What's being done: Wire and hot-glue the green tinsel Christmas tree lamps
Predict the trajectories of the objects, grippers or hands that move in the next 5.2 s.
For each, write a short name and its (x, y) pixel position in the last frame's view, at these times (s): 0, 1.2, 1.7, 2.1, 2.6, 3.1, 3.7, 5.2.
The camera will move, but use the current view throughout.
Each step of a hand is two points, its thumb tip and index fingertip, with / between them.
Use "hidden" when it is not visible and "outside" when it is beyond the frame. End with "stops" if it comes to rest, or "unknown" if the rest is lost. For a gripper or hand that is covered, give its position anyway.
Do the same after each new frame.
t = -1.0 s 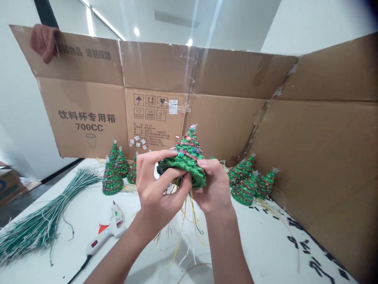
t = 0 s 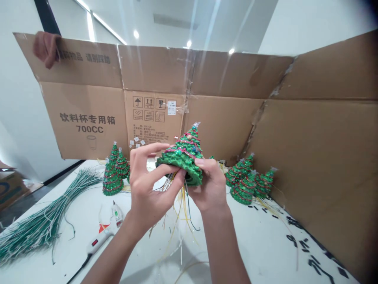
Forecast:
green decorated Christmas tree lamp with dangling wires: (185, 157) (206, 154) (208, 154) (209, 154) (194, 154) (198, 148) (196, 148) (190, 150)
left hand: (179, 167)/(182, 171) (89, 199)/(84, 195) (90, 202)/(86, 198) (85, 185)/(82, 187) (177, 180)/(177, 184) (185, 163)/(185, 170) (188, 164)/(169, 178) (188, 168)/(167, 179)
right hand: (193, 157)/(192, 157) (215, 152)/(222, 157) (217, 152)/(224, 157) (217, 151)/(220, 153) (202, 153)/(201, 145) (204, 154)/(205, 141) (196, 161)/(207, 133) (194, 157)/(200, 132)

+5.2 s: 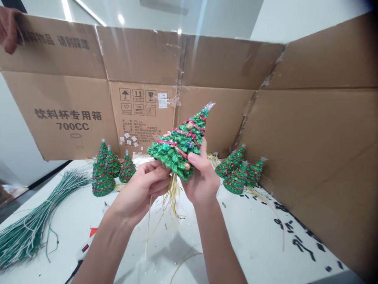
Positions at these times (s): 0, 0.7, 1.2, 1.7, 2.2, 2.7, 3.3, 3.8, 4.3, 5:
green decorated Christmas tree lamp with dangling wires: (181, 145) (174, 146) (172, 145) (170, 145) (169, 149) (173, 149) (175, 147) (174, 147) (182, 145) (181, 146)
white hot glue gun: (94, 235) (94, 235) (94, 235) (94, 235) (94, 235) (94, 235) (94, 235) (94, 235) (97, 234) (81, 218)
left hand: (179, 165)/(157, 178) (173, 169)/(152, 177) (172, 168)/(151, 177) (173, 165)/(152, 176) (171, 159)/(153, 174) (164, 154)/(154, 175) (166, 154)/(158, 181) (173, 155)/(173, 170) (95, 236)/(91, 230) (70, 235)/(76, 231)
right hand: (186, 152)/(192, 124) (178, 153)/(185, 127) (176, 150)/(183, 129) (177, 146)/(181, 128) (177, 146)/(188, 128) (181, 149)/(189, 128) (181, 151)/(191, 125) (180, 151)/(184, 124) (188, 150)/(199, 122) (183, 156)/(202, 120)

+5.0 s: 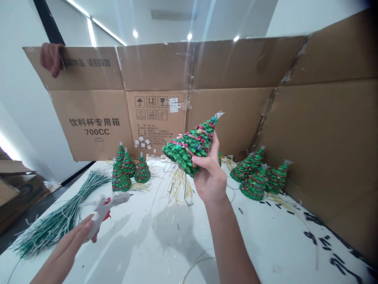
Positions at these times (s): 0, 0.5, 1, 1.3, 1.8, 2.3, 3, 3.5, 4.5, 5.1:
green decorated Christmas tree lamp with dangling wires: (191, 147) (184, 147) (170, 151) (171, 151) (170, 150) (170, 151) (170, 151) (168, 152) (189, 146) (188, 149)
white hot glue gun: (104, 210) (101, 223) (113, 231) (120, 235) (123, 244) (128, 248) (133, 248) (127, 242) (122, 212) (118, 216)
left hand: (97, 223)/(100, 221) (98, 235)/(112, 223) unknown
right hand: (192, 156)/(211, 122) (182, 162)/(203, 122) (166, 174)/(192, 126) (165, 176)/(193, 126) (163, 176)/(191, 127) (164, 176)/(191, 127) (163, 175)/(190, 127) (160, 174)/(189, 126) (199, 147)/(205, 125) (204, 146)/(204, 134)

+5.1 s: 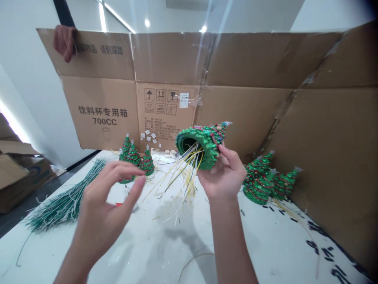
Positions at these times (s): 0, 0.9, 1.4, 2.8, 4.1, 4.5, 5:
left hand: (141, 179)/(141, 177) (190, 152)/(193, 153) (190, 153)/(194, 155) (184, 154)/(189, 161) (187, 153)/(193, 158) (187, 154)/(195, 158) (186, 157)/(196, 159)
right hand: (219, 144)/(219, 132) (213, 150)/(222, 123) (212, 152)/(223, 123) (206, 163)/(217, 122) (207, 157)/(218, 125) (206, 158)/(215, 124) (207, 163)/(212, 129)

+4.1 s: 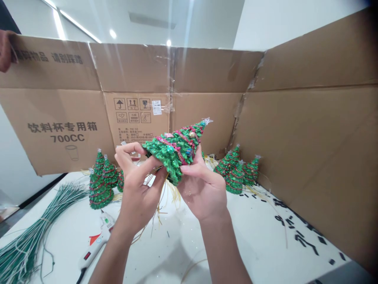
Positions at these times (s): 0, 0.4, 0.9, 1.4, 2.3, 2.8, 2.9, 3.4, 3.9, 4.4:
right hand: (179, 167)/(186, 131) (177, 167)/(184, 131) (179, 173)/(181, 136) (180, 174)/(181, 135) (179, 173)/(177, 138) (179, 173)/(179, 139) (179, 173)/(178, 139) (179, 173)/(179, 139) stops

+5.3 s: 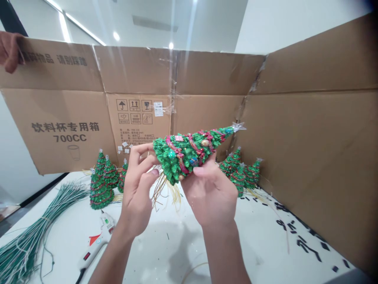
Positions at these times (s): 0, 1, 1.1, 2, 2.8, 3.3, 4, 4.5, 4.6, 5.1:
green decorated Christmas tree lamp with dangling wires: (190, 152) (196, 152) (195, 152) (193, 153) (194, 151) (208, 150) (193, 155) (198, 156) (195, 156) (196, 153)
left hand: (154, 165)/(174, 164) (177, 172)/(179, 159) (175, 173)/(179, 160) (176, 174)/(179, 163) (176, 173)/(179, 164) (166, 165)/(162, 166) (153, 158)/(155, 169) (142, 156)/(130, 172) (153, 163)/(136, 164) (182, 179)/(182, 170)
right hand: (191, 166)/(199, 131) (193, 161)/(215, 127) (192, 162)/(219, 126) (190, 161)/(214, 131) (193, 159)/(215, 129) (211, 154)/(216, 135) (214, 151)/(207, 135) (216, 150)/(212, 144) (214, 151)/(210, 143) (203, 158)/(206, 140)

